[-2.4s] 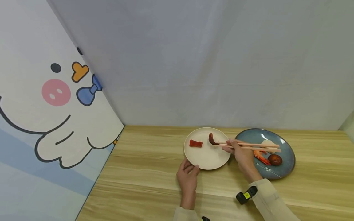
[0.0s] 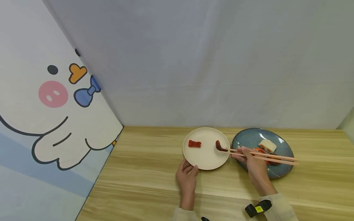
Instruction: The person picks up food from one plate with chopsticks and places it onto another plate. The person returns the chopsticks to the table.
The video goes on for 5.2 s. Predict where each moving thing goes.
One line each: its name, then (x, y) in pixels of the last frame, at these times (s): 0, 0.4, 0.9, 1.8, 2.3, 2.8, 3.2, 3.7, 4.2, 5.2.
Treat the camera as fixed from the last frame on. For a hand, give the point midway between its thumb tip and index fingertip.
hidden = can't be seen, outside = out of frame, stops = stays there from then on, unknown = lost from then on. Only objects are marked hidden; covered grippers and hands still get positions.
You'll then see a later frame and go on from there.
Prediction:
pink chopsticks: (261, 156) (264, 156) (266, 157) (272, 159) (278, 160) (284, 160) (286, 161) (289, 161) (292, 160) (295, 159)
dark red octopus tentacle: (219, 147) (221, 147) (223, 147) (228, 146) (233, 145) (239, 144) (241, 144) (244, 143) (246, 142) (250, 141)
right hand: (233, 144) (234, 145) (237, 145) (244, 146) (249, 145) (255, 144) (257, 144) (260, 145) (263, 143) (266, 142)

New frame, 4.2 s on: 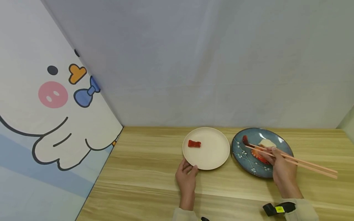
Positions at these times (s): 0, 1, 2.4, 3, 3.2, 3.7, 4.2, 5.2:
pink chopsticks: (291, 160) (294, 158) (298, 160) (298, 162) (297, 161) (293, 157) (290, 156) (288, 153)
dark red octopus tentacle: (246, 142) (249, 141) (253, 143) (252, 145) (252, 145) (250, 142) stops

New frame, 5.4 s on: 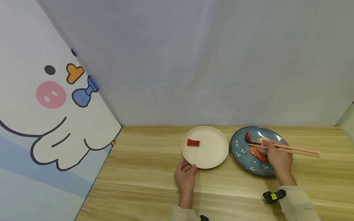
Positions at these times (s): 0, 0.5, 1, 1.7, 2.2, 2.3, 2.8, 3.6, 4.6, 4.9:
pink chopsticks: (284, 149) (285, 149) (284, 149) (284, 149) (283, 149) (282, 149) (283, 149) (288, 153) (277, 154) (274, 154)
right hand: (258, 138) (258, 137) (258, 137) (258, 137) (257, 137) (257, 137) (258, 137) (259, 137) (247, 139) (243, 140)

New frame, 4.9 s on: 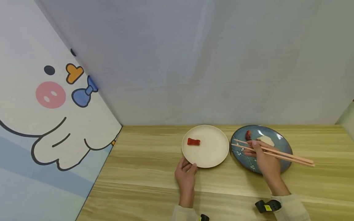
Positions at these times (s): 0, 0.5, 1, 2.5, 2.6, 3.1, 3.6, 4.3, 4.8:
pink chopsticks: (274, 152) (269, 153) (263, 152) (240, 149) (239, 149) (236, 148) (234, 147) (229, 145) (225, 145)
right hand: (243, 139) (239, 139) (234, 139) (216, 141) (216, 141) (213, 140) (211, 139) (207, 139) (204, 139)

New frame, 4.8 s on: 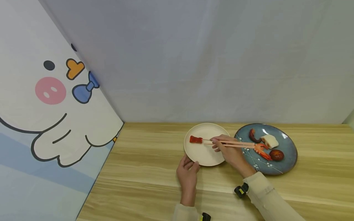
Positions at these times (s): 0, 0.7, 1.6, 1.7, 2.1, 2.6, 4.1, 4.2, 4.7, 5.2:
pink chopsticks: (228, 144) (224, 142) (222, 143) (223, 143) (223, 144) (223, 144) (239, 145) (240, 145) (244, 148) (248, 150)
red meat slice: (196, 140) (196, 140) (198, 139) (198, 139) (198, 141) (199, 140) (205, 141) (206, 142) (208, 142) (211, 142)
right hand: (207, 137) (203, 138) (202, 138) (203, 138) (202, 140) (202, 140) (215, 139) (215, 139) (219, 139) (223, 141)

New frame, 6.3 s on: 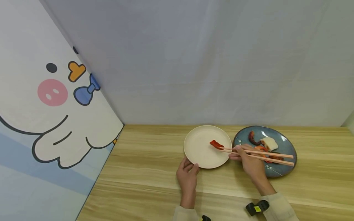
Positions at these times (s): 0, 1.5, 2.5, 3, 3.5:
pink chopsticks: (256, 155) (270, 155) (280, 156) (283, 157) (283, 152)
red meat slice: (217, 145) (227, 143) (234, 142) (237, 142) (240, 139)
right hand: (229, 144) (241, 144) (248, 144) (251, 143) (253, 140)

